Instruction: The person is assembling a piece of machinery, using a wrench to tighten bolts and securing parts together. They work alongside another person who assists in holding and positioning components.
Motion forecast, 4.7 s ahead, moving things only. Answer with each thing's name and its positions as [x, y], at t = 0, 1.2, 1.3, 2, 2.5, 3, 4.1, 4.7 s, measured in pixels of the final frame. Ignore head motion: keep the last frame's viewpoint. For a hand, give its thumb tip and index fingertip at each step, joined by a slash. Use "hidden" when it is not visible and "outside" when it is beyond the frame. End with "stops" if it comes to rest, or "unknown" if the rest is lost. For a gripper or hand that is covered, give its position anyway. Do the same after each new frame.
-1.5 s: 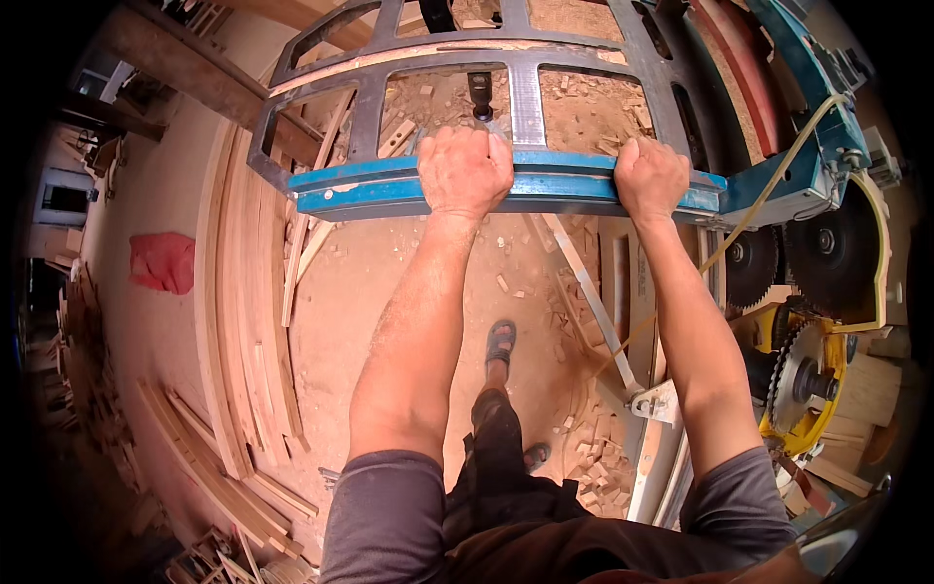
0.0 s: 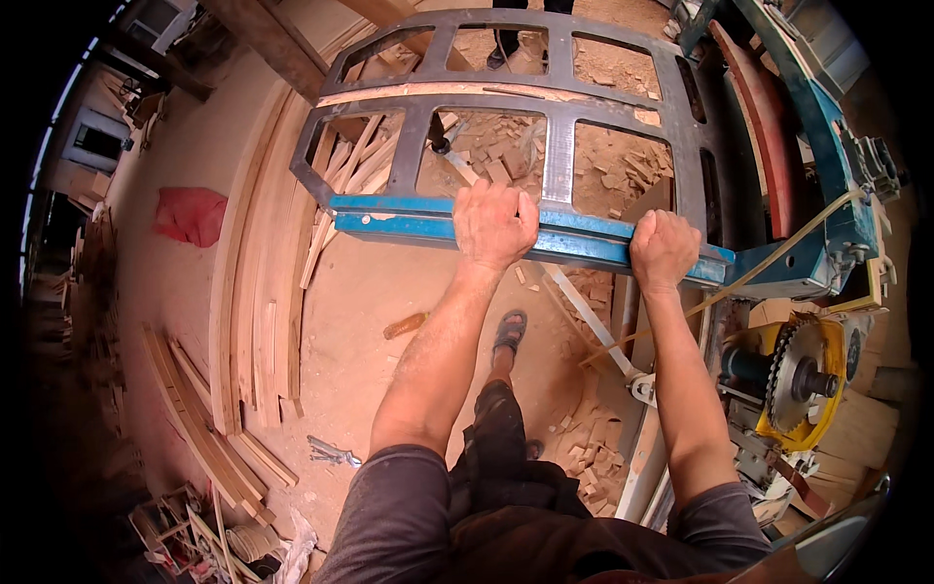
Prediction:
metal sliding saw table with blue fence: [525, 124] [528, 122] [527, 123] [509, 135] [532, 165] [536, 174] [556, 186] [549, 179]
swing arm with black and grey support post: [438, 136] [438, 136] [438, 136] [438, 136] [479, 116] [482, 117] [492, 116] [498, 117]
left hand: [523, 197]/[513, 210] [528, 181]/[519, 193] [529, 181]/[520, 192] [525, 200]/[500, 180] [555, 103]/[546, 96] [551, 100]/[546, 97] [564, 111]/[554, 101] [561, 111]/[556, 101]
right hand: [649, 212]/[651, 228] [657, 195]/[657, 205] [659, 196]/[659, 206] [674, 216]/[670, 234] [678, 217]/[672, 238] [680, 219]/[675, 240] stops

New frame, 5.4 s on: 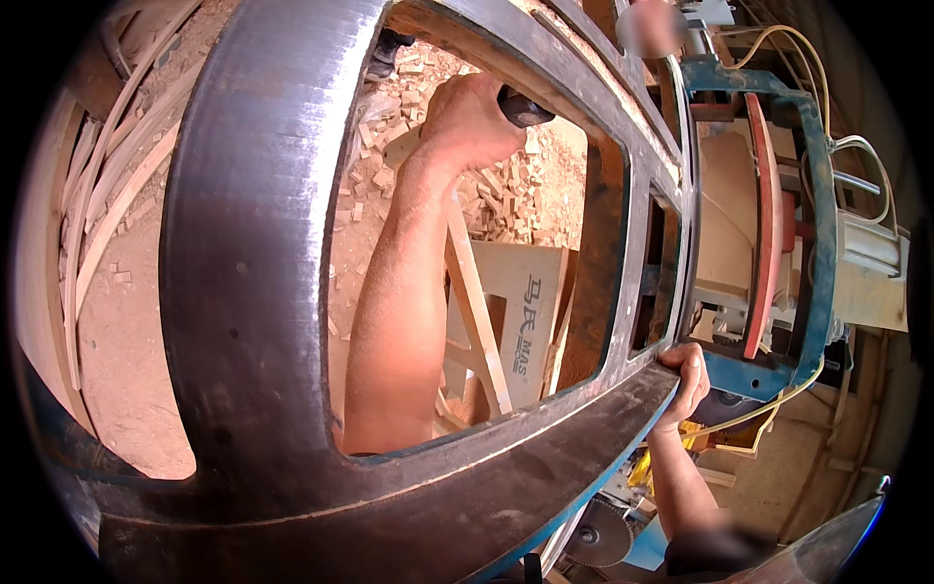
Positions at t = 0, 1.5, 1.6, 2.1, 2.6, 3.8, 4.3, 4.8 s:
metal sliding saw table with blue fence: [430, 204] [382, 189] [392, 181] [559, 162] [637, 207] [658, 210] [610, 225] [634, 226]
swing arm with black and grey support post: [470, 120] [418, 110] stops
left hand: [511, 125]/[510, 105] [438, 440]/[441, 423] [493, 477]/[506, 475] [593, 441]/[554, 440] [597, 406]/[529, 406] [605, 377]/[532, 387] [553, 416]/[503, 441] [528, 424]/[484, 455]
right hand: [696, 357]/[671, 366] [695, 362]/[668, 369] [690, 361]/[665, 369] [674, 337]/[658, 344] [666, 328]/[650, 335] [671, 324]/[653, 327] [658, 350]/[647, 361] [662, 361]/[654, 373]

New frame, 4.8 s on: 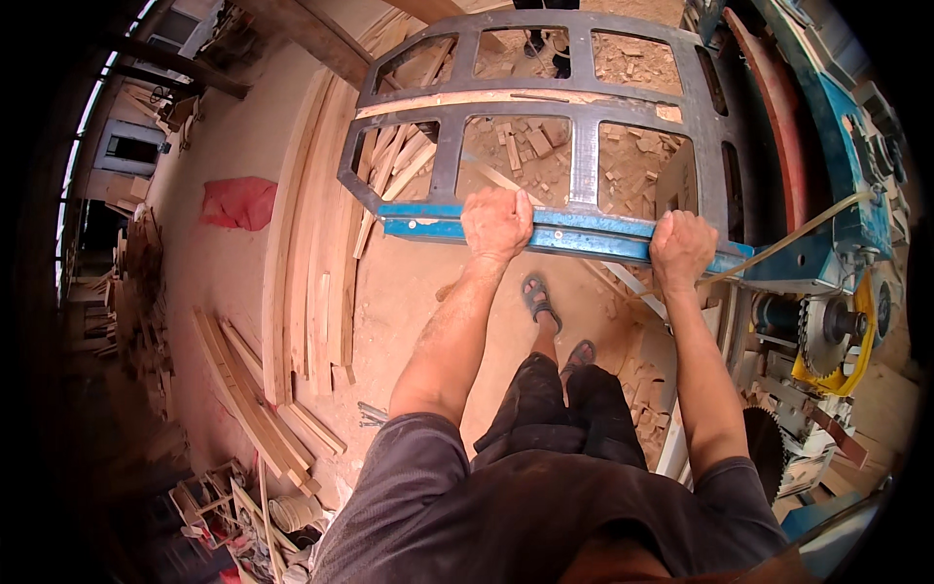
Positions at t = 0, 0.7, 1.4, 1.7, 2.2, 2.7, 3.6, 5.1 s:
metal sliding saw table with blue fence: [552, 128] [541, 139] [557, 154] [551, 149] [552, 152] [556, 155] [566, 158] [553, 142]
left hand: [523, 194]/[515, 208] [522, 201]/[514, 217] [527, 206]/[517, 222] [531, 205]/[521, 221] [528, 202]/[519, 220] [531, 206]/[521, 222] [539, 213]/[529, 226] [538, 206]/[528, 220]
right hand: [667, 215]/[670, 227] [669, 219]/[672, 229] [673, 217]/[678, 229] [676, 220]/[680, 231] [678, 215]/[685, 226] stops

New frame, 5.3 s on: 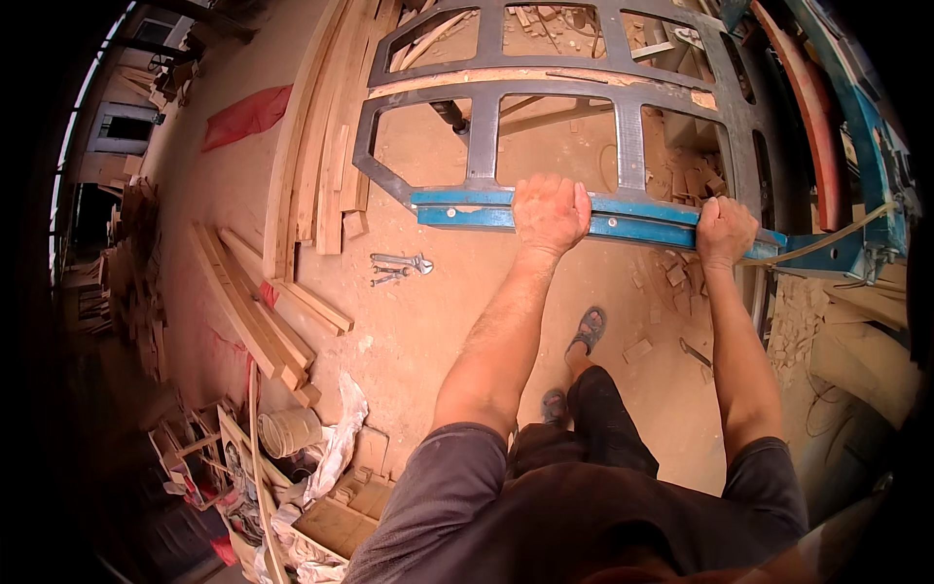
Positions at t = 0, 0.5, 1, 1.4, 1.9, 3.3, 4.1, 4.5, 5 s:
metal sliding saw table with blue fence: [581, 108] [587, 99] [586, 87] [575, 89] [568, 93] [535, 63] outside [594, 3] outside
swing arm with black and grey support post: [451, 115] [451, 115] [451, 115] [451, 115] [451, 115] [451, 115] [436, 77] stops
left hand: [578, 187]/[569, 199] [583, 184]/[572, 195] [555, 227]/[559, 208] [385, 311]/[386, 302] [308, 264]/[315, 264] [433, 76]/[455, 66] [455, 73]/[462, 67] stops
right hand: [714, 199]/[715, 214] [713, 201]/[713, 215] [722, 201]/[725, 211] [728, 219]/[743, 213] [454, 294]/[452, 294] [382, 131]/[390, 130] [487, 106]/[494, 105] [484, 107]/[492, 107] [483, 97]/[491, 97]

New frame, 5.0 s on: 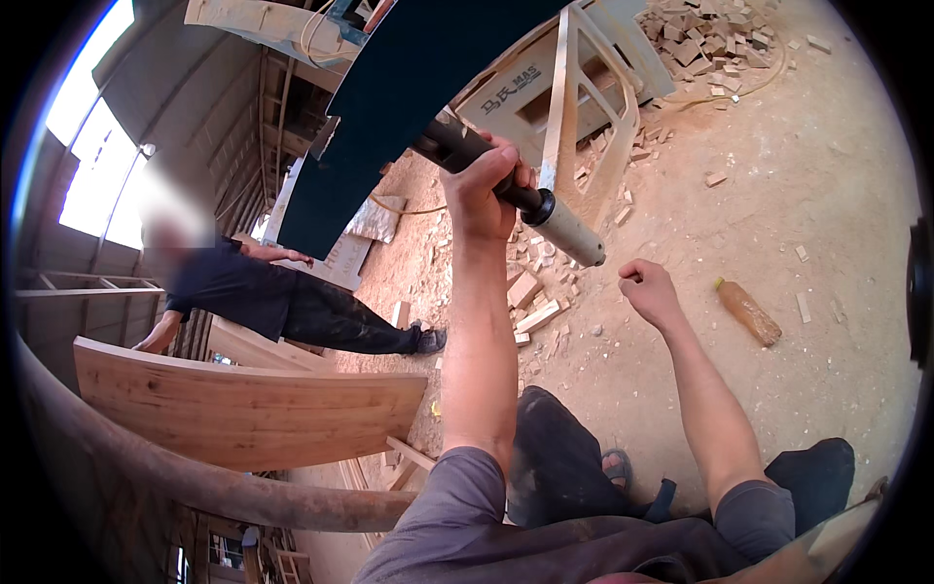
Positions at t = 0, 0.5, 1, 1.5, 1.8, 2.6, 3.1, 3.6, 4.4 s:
metal sliding saw table with blue fence: [394, 88] [392, 82] [341, 112] [337, 103] [311, 82] [342, 104] [395, 89] [487, 76] [467, 106]
swing arm with black and grey support post: [515, 193] [513, 189] [518, 195] [518, 190] [535, 200] [518, 194] [512, 193] [505, 199] [475, 220]
left hand: [506, 150]/[488, 136] [509, 148]/[488, 130] [504, 153]/[493, 127] [502, 135]/[488, 127] [481, 156]/[486, 123] [489, 132]/[470, 122] [496, 145]/[469, 125] [522, 144]/[501, 125] [492, 162]/[487, 152]
right hand: [624, 282]/[623, 275] [620, 285]/[619, 280] [625, 296]/[620, 291] [626, 294]/[621, 291] [626, 301]/[620, 295] [623, 306]/[619, 301] [659, 247]/[658, 241] outside [393, 34]/outside

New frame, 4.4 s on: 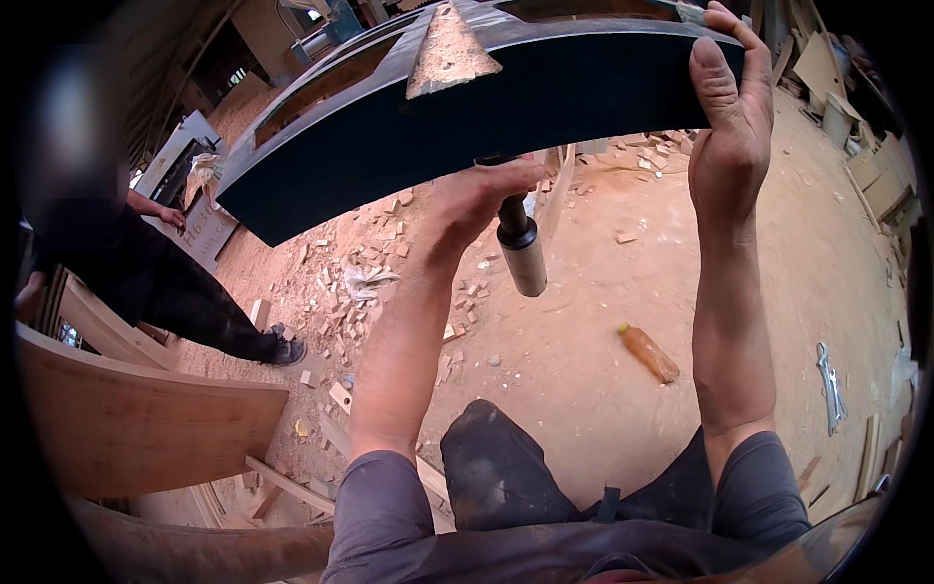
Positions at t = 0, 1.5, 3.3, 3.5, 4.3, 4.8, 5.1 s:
metal sliding saw table with blue fence: [452, 102] [346, 141] [296, 138] [295, 137] [298, 134] [289, 147] [270, 150]
swing arm with black and grey support post: [515, 226] [386, 228] [369, 206] [368, 205] [365, 205] [363, 203] [353, 201]
left hand: [545, 172]/[530, 158] [366, 151]/[358, 148] [360, 151]/[355, 154] [359, 151]/[355, 154] [356, 150]/[348, 152] [355, 149]/[348, 150] [345, 148]/[340, 151]
right hand: [702, 47]/[706, 23] [513, 225]/[521, 135] [640, 401]/[641, 391] [640, 400]/[642, 391] [647, 398]/[653, 392] stops

